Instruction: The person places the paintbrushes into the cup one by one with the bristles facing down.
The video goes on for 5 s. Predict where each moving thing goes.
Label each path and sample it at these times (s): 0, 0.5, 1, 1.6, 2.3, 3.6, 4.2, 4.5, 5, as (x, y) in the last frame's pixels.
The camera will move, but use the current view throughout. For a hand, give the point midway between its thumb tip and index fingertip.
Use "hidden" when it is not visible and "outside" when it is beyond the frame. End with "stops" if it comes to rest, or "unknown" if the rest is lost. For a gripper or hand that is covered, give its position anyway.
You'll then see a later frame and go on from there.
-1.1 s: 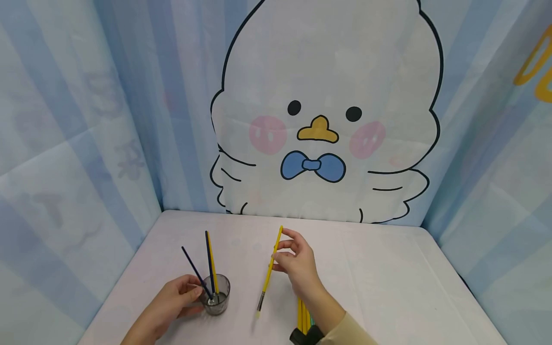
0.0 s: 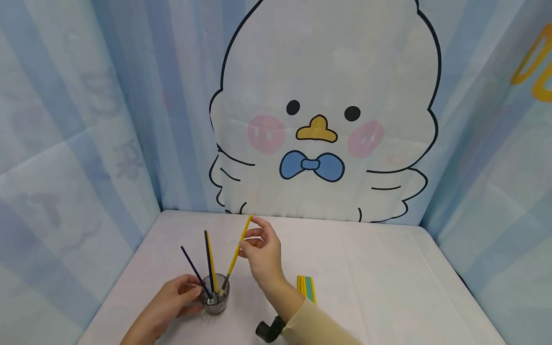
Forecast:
yellow paintbrush: (236, 256) (226, 263) (220, 264) stops
right hand: (246, 228) (230, 238) (229, 246) (246, 249) (268, 256) (301, 269) (313, 275) (317, 276) (320, 283)

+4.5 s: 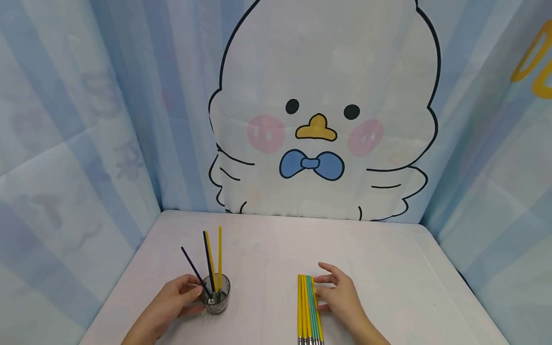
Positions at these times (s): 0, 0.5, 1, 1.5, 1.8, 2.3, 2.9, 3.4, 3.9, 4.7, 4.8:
yellow paintbrush: (317, 310) (317, 310) (317, 310) (318, 310) (320, 312) (320, 312) (322, 313) (320, 307) (311, 294) (293, 279) (289, 277)
right hand: (318, 275) (320, 282) (317, 288) (317, 288) (318, 288) (317, 289) (319, 289) (317, 280) (309, 267) (297, 250) (295, 248)

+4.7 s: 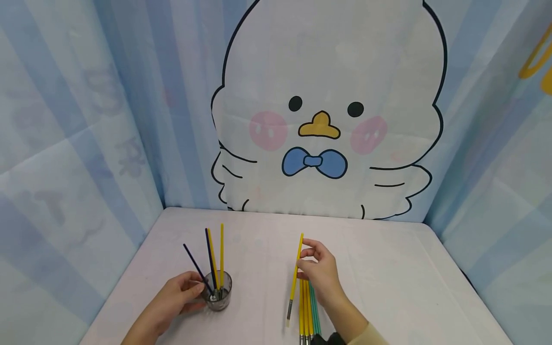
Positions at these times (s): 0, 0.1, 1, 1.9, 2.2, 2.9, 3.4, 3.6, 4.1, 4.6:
yellow paintbrush: (295, 278) (291, 276) (254, 259) (234, 258) (228, 262) (220, 262) stops
right hand: (300, 248) (297, 246) (265, 231) (242, 234) (234, 240) (237, 247) (256, 251) (265, 255) (281, 259) (297, 263)

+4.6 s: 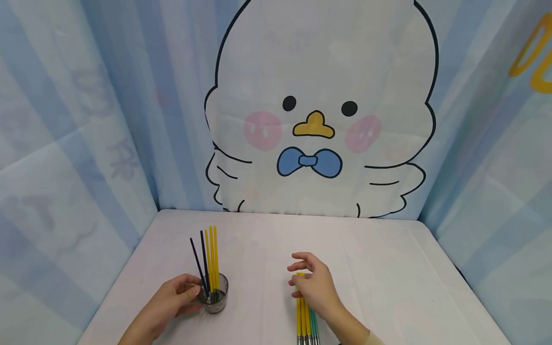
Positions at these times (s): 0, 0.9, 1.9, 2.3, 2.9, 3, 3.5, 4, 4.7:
thin teal paintbrush: (315, 317) (315, 317) (315, 317) (315, 317) (315, 317) (317, 308) stops
right hand: (293, 264) (312, 271) (317, 281) (314, 285) stops

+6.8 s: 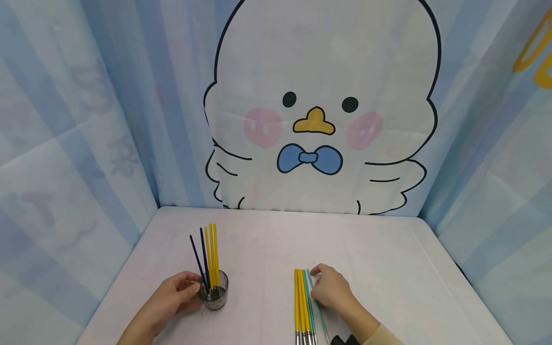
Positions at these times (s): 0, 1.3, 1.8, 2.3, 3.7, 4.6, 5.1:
thin teal paintbrush: (318, 305) (301, 293) (288, 285) (275, 275) (245, 252) (226, 261) (223, 264)
right hand: (315, 282) (297, 268) (289, 257) (280, 248) (255, 231) (230, 241) (225, 245)

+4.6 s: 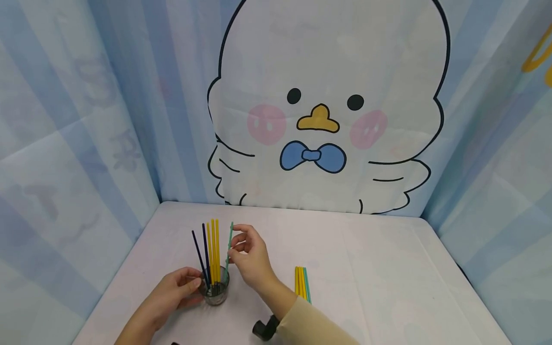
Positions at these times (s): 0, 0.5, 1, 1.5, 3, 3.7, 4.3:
right hand: (232, 238) (227, 241) (231, 244) (244, 246) (292, 250) (306, 262) (312, 269)

